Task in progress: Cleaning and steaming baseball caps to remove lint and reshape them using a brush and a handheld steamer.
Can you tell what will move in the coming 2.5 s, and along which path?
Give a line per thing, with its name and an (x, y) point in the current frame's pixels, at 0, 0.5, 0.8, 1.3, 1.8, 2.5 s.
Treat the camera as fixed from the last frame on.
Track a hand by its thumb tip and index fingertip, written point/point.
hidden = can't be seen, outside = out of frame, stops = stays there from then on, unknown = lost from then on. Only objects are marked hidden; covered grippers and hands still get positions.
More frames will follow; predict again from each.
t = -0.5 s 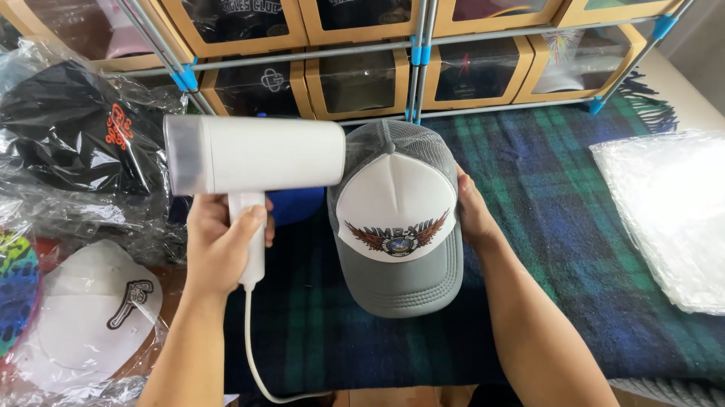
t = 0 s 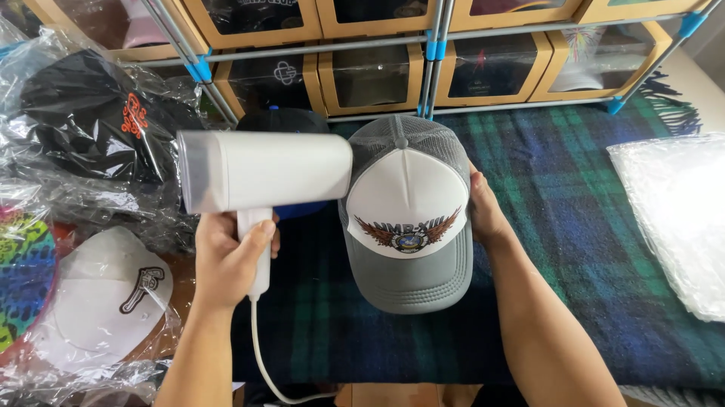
white handheld steamer: (263, 174) (275, 249) (292, 286) (320, 314) (364, 332) (461, 339)
left hand: (268, 225)/(257, 201) (286, 290)/(274, 271) (305, 330)/(297, 327) (327, 365)/(284, 306) outside/(316, 328) (343, 217)/(328, 160)
right hand: (474, 167)/(435, 138) (472, 177)/(431, 153) (477, 174)/(441, 168) (470, 198)/(474, 157) (370, 406)/(394, 398) (449, 396)/outside

